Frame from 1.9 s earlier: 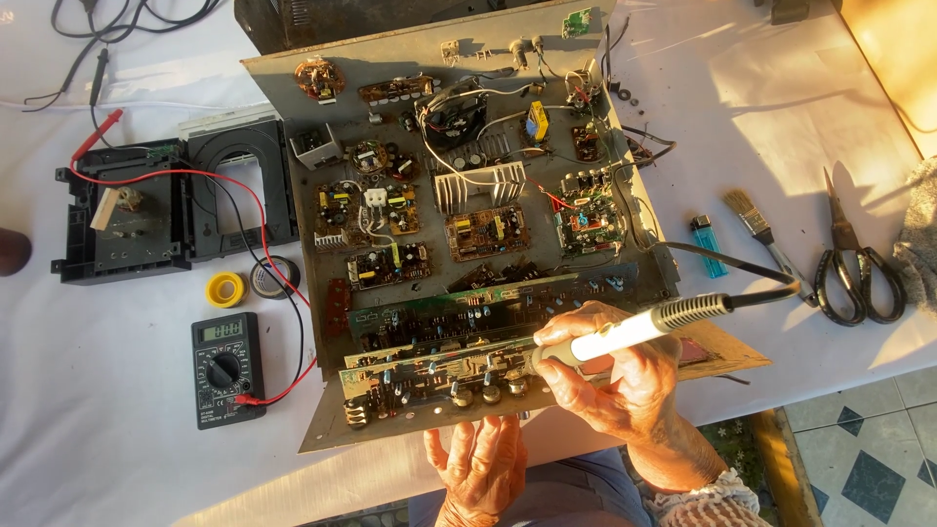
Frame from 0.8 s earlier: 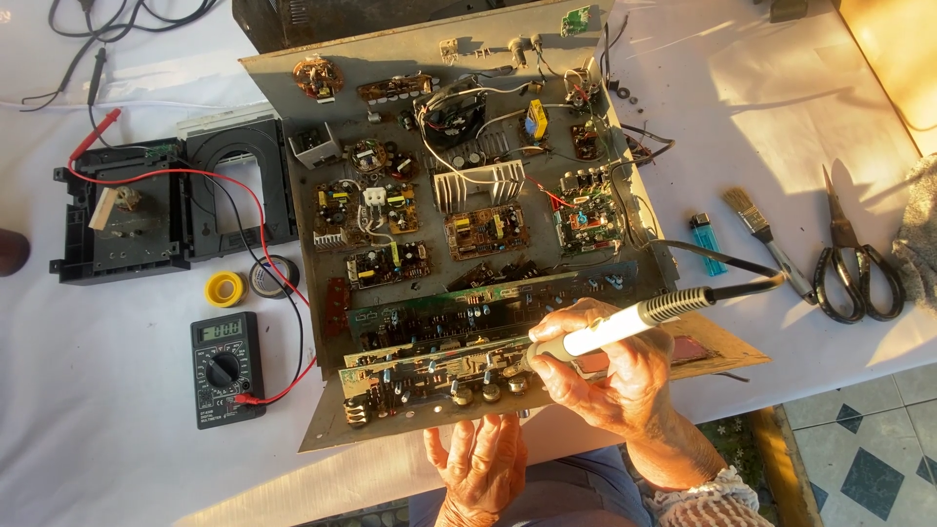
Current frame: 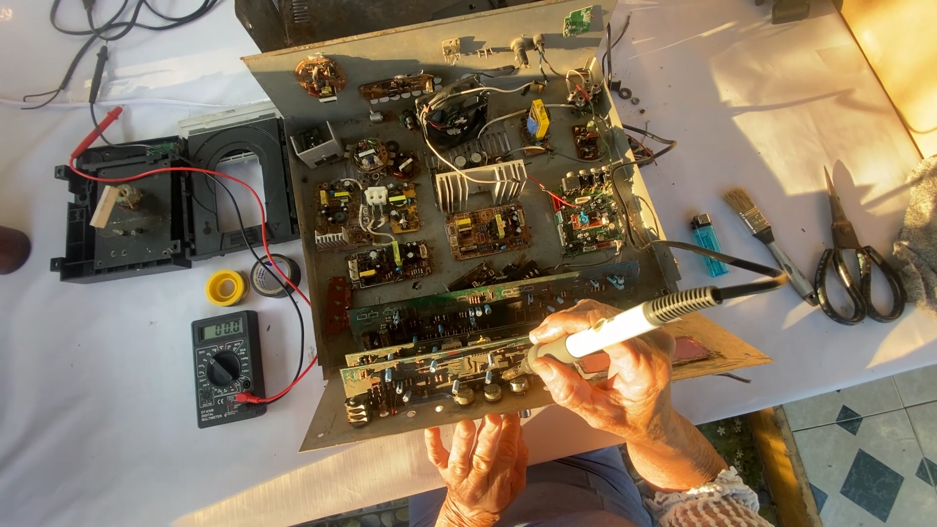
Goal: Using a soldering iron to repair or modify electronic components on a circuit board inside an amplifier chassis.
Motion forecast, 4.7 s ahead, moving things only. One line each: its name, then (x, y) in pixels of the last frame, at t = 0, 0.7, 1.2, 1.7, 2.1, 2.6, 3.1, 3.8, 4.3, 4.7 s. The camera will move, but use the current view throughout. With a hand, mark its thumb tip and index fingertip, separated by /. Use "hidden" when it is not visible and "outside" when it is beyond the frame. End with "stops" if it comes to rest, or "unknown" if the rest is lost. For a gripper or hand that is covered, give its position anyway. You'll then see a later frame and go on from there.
white and grey soldering iron: (606, 331) (608, 330) (612, 329) (603, 332) (626, 338) (630, 340) (626, 344) (610, 380) (624, 374) (607, 378)
right hand: (541, 359)/(575, 349) (541, 356)/(573, 346) (544, 357)/(573, 341) (542, 360)/(582, 357) (556, 358)/(598, 313) (555, 358)/(596, 334) (556, 362)/(591, 329) (528, 386)/(534, 365) (546, 360)/(553, 376) (540, 415)/(517, 379)

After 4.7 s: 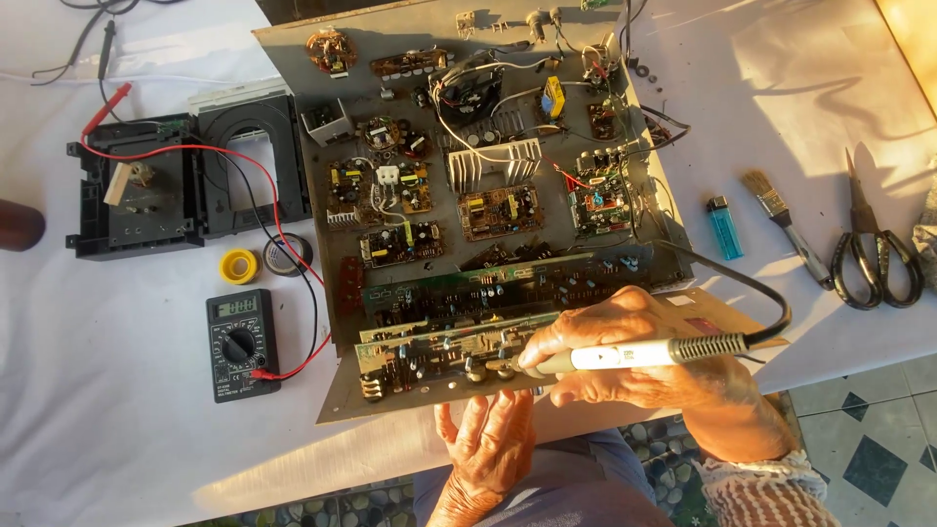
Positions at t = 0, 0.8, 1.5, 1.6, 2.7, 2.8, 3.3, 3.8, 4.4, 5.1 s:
white and grey soldering iron: (618, 356) (633, 367) (616, 381) (616, 379) (637, 387) (654, 379) (656, 391) (654, 374) (628, 386) (630, 390)
right hand: (551, 392)/(527, 357) (526, 389)/(517, 356) (506, 399)/(502, 361) (506, 396)/(504, 360) (563, 406)/(517, 390) (578, 387)/(537, 380) (536, 395)/(521, 365) (563, 382)/(549, 361) (539, 387)/(518, 362) (530, 386)/(519, 360)

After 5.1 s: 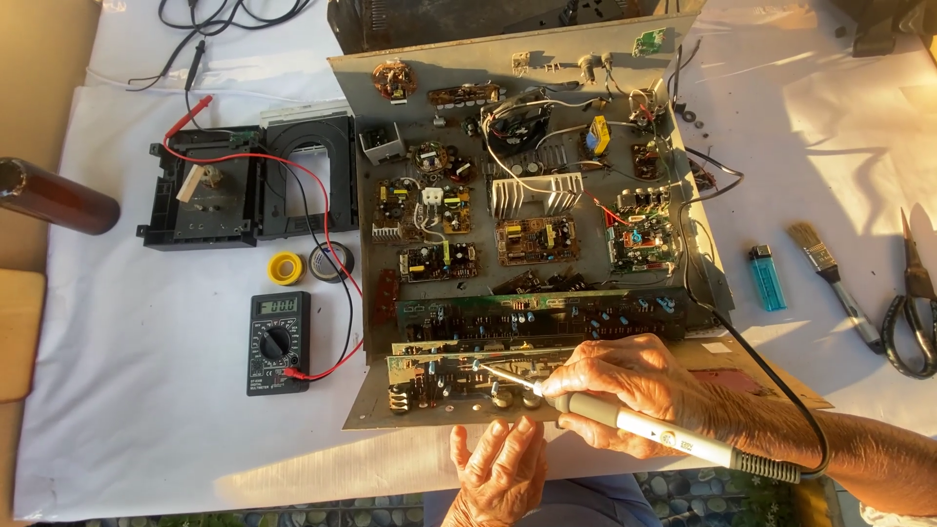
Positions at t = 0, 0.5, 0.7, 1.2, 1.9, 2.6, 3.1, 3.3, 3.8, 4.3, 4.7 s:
white and grey soldering iron: (659, 432) (666, 422) (661, 409) (640, 414) (636, 418) (641, 402) (642, 394) (636, 396) (633, 394) (650, 425) (641, 443)
right hand: (556, 416)/(547, 388) (561, 407)/(551, 376) (553, 401)/(545, 371) (540, 406)/(533, 373) (542, 421)/(531, 382) (543, 402)/(529, 371) (542, 383)/(528, 367) (539, 388)/(525, 366) (540, 386)/(527, 366) (546, 412)/(531, 392) (539, 417)/(531, 392)

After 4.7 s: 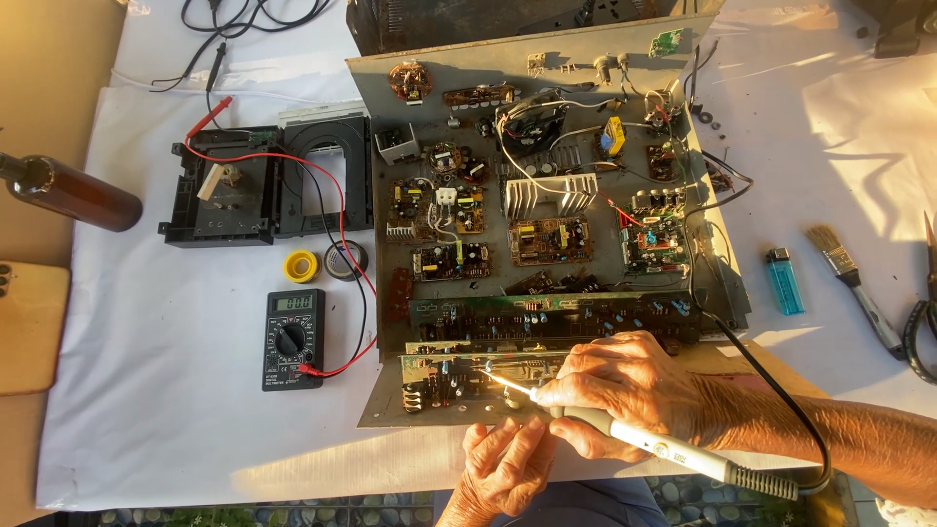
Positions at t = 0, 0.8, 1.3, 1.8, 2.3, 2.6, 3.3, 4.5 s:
right hand: (550, 418)/(542, 392) (543, 420)/(536, 393) (545, 434)/(538, 410) (547, 425)/(539, 401) (544, 438)/(538, 411) (544, 436)/(537, 408) (548, 424)/(540, 403) (554, 417)/(544, 396)

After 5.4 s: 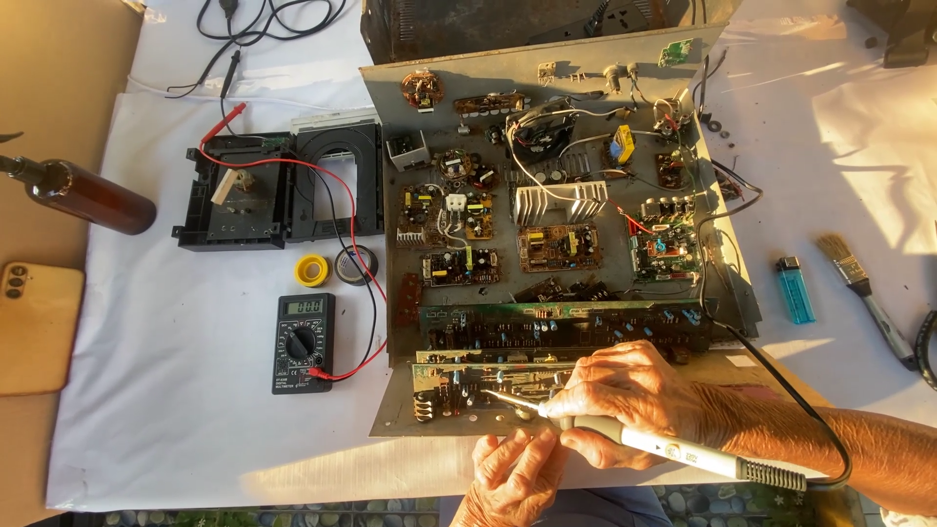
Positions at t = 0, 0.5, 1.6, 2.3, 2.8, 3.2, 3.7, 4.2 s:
white and grey soldering iron: (666, 448) (660, 456) (653, 464) (682, 430) (849, 427) (720, 362) (717, 311) (607, 367)
amplifier front panel with circuit boards: (589, 386) (589, 384) (583, 396) (580, 385) (572, 371) (573, 343) (579, 368) (578, 366)
left hand: (567, 444)/(570, 442) (564, 446)/(562, 451) (493, 434)/(528, 436) (504, 426)/(499, 395) (484, 421)/(481, 389) (495, 391)/(497, 386) (484, 412)/(500, 405) (485, 396)/(499, 392)
right hand: (564, 430)/(553, 408) (556, 435)/(545, 411) (550, 446)/(542, 421) (560, 420)/(550, 373) (693, 390)/(721, 335) (613, 374)/(664, 282) (610, 325)/(605, 292) (513, 375)/(522, 349)

